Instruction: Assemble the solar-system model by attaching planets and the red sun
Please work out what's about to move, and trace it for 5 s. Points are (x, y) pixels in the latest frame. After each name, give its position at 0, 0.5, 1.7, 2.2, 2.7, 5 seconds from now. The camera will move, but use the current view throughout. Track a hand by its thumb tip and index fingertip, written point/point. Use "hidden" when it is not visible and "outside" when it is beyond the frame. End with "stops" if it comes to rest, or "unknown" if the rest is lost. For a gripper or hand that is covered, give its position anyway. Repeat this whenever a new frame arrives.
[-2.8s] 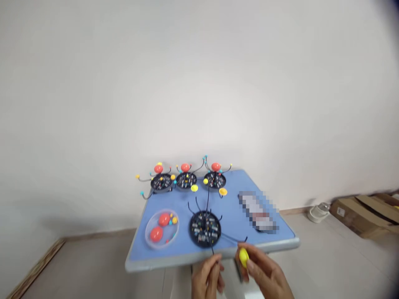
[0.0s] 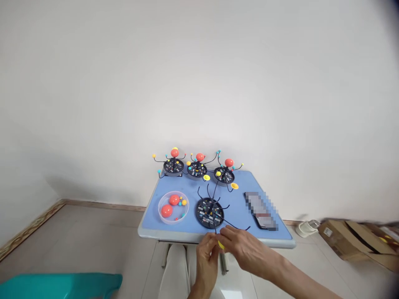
yellow ringed planet: (221, 244) (218, 238) (220, 235) (221, 235) hidden (221, 235)
orange-yellow planet ball: (184, 202) (184, 202) (184, 202) (184, 202) (184, 202) (266, 222)
left hand: (223, 239)/(227, 252) (220, 241)/(224, 247) (219, 240)/(226, 234) (219, 243)/(222, 229) (173, 226)/(175, 218) (242, 225)/(238, 219)
right hand: (233, 247)/(220, 249) (226, 246)/(221, 242) (229, 239)/(224, 243) (224, 238)/(222, 231) (198, 234)/(193, 241) (272, 220)/(265, 216)

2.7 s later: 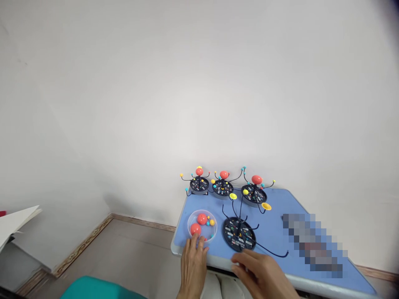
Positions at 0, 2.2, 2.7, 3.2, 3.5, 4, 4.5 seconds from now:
orange-yellow planet ball: (212, 222) (320, 255) (331, 249) (322, 244) (330, 244) (299, 249) (290, 247)
left hand: (203, 246)/(205, 238) (284, 255)/(279, 249) (284, 255)/(288, 260) (286, 254)/(284, 255) (285, 254)/(286, 254) (285, 254)/(291, 260) (288, 251)/(300, 273)
right hand: (228, 256)/(224, 265) (324, 252)/(314, 247) (335, 244)/(324, 246) (322, 241)/(316, 242) (330, 239)/(326, 243) (300, 245)/(290, 245) (290, 242)/(281, 245)

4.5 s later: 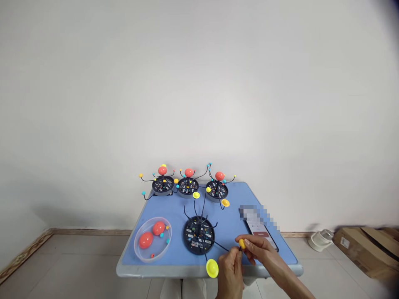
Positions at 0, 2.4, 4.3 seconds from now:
right hand: (242, 239)/(235, 241) (243, 249)/(246, 264) (238, 247)/(247, 260)

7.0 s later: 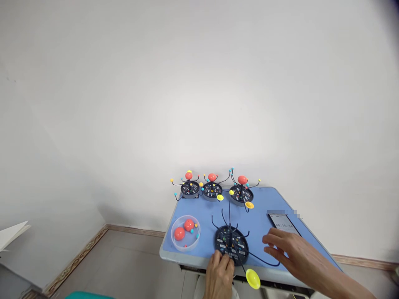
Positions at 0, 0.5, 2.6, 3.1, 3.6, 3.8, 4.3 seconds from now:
yellow ringed planet: (252, 278) (278, 275) (275, 243) stops
small teal planet ball: (198, 237) (198, 237) (240, 203) (217, 200) (215, 202) stops
left hand: (223, 263)/(234, 263) (241, 273)/(247, 267) (232, 263)/(237, 256) (206, 213)/(208, 208) (213, 206)/(215, 205) (212, 204)/(216, 204) (213, 202)/(218, 204)
right hand: (262, 243)/(266, 253) (264, 239)/(267, 250) (239, 206)/(237, 204) (214, 199)/(215, 200) (212, 202)/(212, 202) (213, 203)/(212, 203) (215, 206)/(213, 205)

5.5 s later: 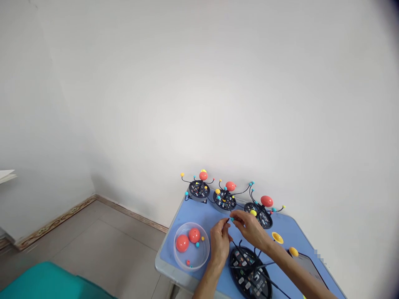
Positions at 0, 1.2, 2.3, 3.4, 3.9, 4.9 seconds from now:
left hand: (228, 221)/(231, 219) (229, 221)/(233, 224) (226, 225)/(234, 229) (226, 228)/(233, 231) (226, 226)/(233, 230) (225, 225)/(232, 224)

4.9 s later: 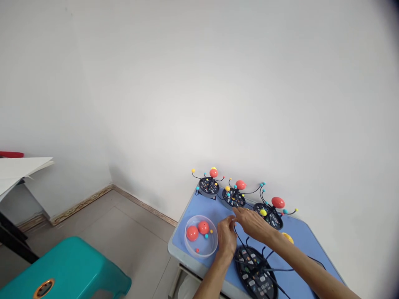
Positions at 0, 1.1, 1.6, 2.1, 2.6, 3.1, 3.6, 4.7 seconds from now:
small teal planet ball: (206, 237) hidden hidden (243, 249) (239, 250) (239, 250) hidden hidden
left hand: (233, 220)/(240, 220) (231, 226)/(232, 226) (235, 231)/(236, 229) (240, 261)/(234, 248) (239, 259)/(245, 262) stops

